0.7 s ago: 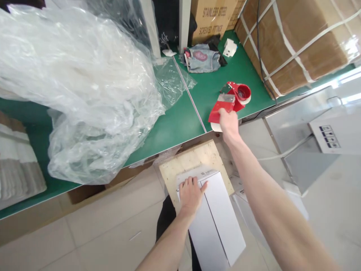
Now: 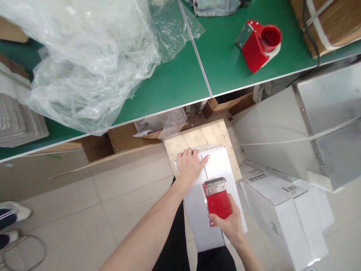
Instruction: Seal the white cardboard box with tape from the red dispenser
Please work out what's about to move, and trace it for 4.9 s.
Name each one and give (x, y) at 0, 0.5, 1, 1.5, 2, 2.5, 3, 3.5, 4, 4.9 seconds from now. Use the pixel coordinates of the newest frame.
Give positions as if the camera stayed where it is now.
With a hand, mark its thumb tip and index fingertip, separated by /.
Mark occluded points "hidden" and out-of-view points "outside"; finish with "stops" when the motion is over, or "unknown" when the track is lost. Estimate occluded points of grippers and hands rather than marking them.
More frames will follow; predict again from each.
red tape dispenser: (217, 200) (219, 203) (218, 203) (217, 203) (211, 183) (212, 179) (209, 177) (209, 177) (209, 179) (223, 222)
left hand: (207, 156)/(198, 154) (209, 178)/(206, 189) (209, 176)/(205, 185) (206, 159)/(202, 164) (193, 130)/(190, 133) (195, 130)/(191, 132) (196, 137)/(193, 140) (197, 144)/(195, 142) (208, 141)/(210, 143) (197, 179)/(228, 175)
right hand: (209, 213)/(217, 203) (207, 217)/(216, 205) (207, 217)/(215, 205) (210, 214)/(215, 202) (201, 183)/(207, 183) (198, 175)/(205, 179) (196, 169)/(204, 175) (196, 168)/(203, 175) (199, 171)/(205, 176) (227, 224)/(229, 221)

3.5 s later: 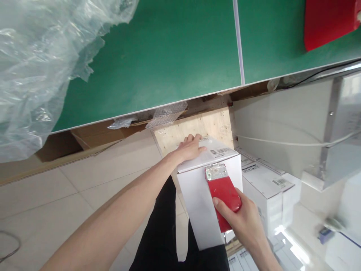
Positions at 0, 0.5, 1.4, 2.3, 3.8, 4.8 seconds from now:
white cardboard box: (209, 193) (209, 194) (214, 196) (213, 197) (213, 197) (218, 199)
red tape dispenser: (224, 196) (229, 205) (246, 247) outside outside (232, 250)
left hand: (205, 148)/(200, 143) (225, 151)/(221, 147) (210, 200)/(248, 196) (222, 208)/(247, 199) (255, 229)/(245, 217) (245, 226)/(252, 217)
right hand: (216, 198)/(223, 201) (226, 209)/(227, 206) (247, 254)/(245, 245) outside outside (232, 259)/(230, 251)

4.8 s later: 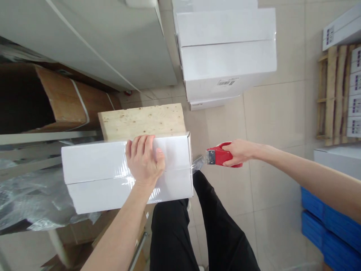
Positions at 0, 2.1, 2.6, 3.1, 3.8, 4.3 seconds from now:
white cardboard box: (129, 173) (148, 170) (134, 176) (134, 176) (140, 175) (131, 180)
red tape dispenser: (224, 156) (209, 251) outside outside (170, 236) outside
left hand: (160, 151)/(155, 136) (42, 167)/(27, 154) outside (160, 120)/(159, 123) (179, 139)/(176, 129) (185, 134)/(174, 145)
right hand: (225, 164)/(228, 156) (206, 248)/(209, 248) outside outside (162, 238)/(169, 232) outside

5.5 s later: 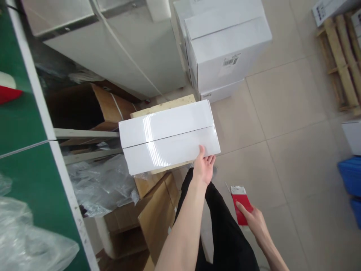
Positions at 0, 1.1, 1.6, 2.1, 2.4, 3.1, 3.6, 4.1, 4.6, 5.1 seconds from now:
white cardboard box: (169, 137) (151, 136) (167, 142) (164, 139) (147, 139) (163, 141) (166, 140) stops
red tape dispenser: (241, 205) (153, 182) (153, 166) (157, 177) (173, 226) (192, 210) (203, 201) (195, 218) (146, 199) (133, 191)
left hand: (202, 146)/(207, 146) (149, 89)/(150, 91) (166, 111)/(168, 109) (165, 103)/(164, 114) (147, 135)/(153, 130) (145, 165)/(166, 160) (153, 157)/(162, 153) (126, 178)/(142, 174) (111, 159)/(128, 167) (119, 153)/(128, 162)
right hand: (240, 203)/(242, 214) (145, 179)/(155, 181) (144, 163)/(155, 167) (146, 178)/(158, 178) (167, 224)/(173, 225) unknown

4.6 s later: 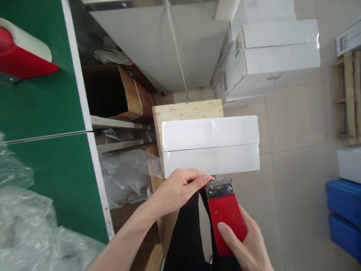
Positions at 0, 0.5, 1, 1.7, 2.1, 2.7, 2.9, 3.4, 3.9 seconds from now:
red tape dispenser: (226, 216) (210, 205) (182, 215) (177, 197) (177, 195) (178, 199) (178, 200) (176, 199) (176, 220)
left hand: (211, 176)/(218, 184) (198, 164)/(200, 173) (172, 94)/(169, 100) (177, 111)/(173, 113) (173, 98)/(170, 97) (173, 96)/(169, 97) (174, 103)/(171, 103) (176, 120)/(173, 112) (177, 111)/(173, 120)
right hand: (220, 219)/(219, 209) (204, 208)/(206, 201) (176, 216)/(180, 214) (171, 195)/(174, 197) (171, 192)/(175, 194) unknown

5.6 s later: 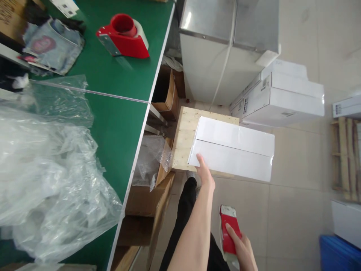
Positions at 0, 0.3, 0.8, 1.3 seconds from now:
red tape dispenser: (230, 230) (248, 223) (135, 146) (81, 99)
right hand: (227, 223)/(225, 233) (243, 219)/(241, 222) (117, 151)/(139, 150) (75, 121)/(79, 111)

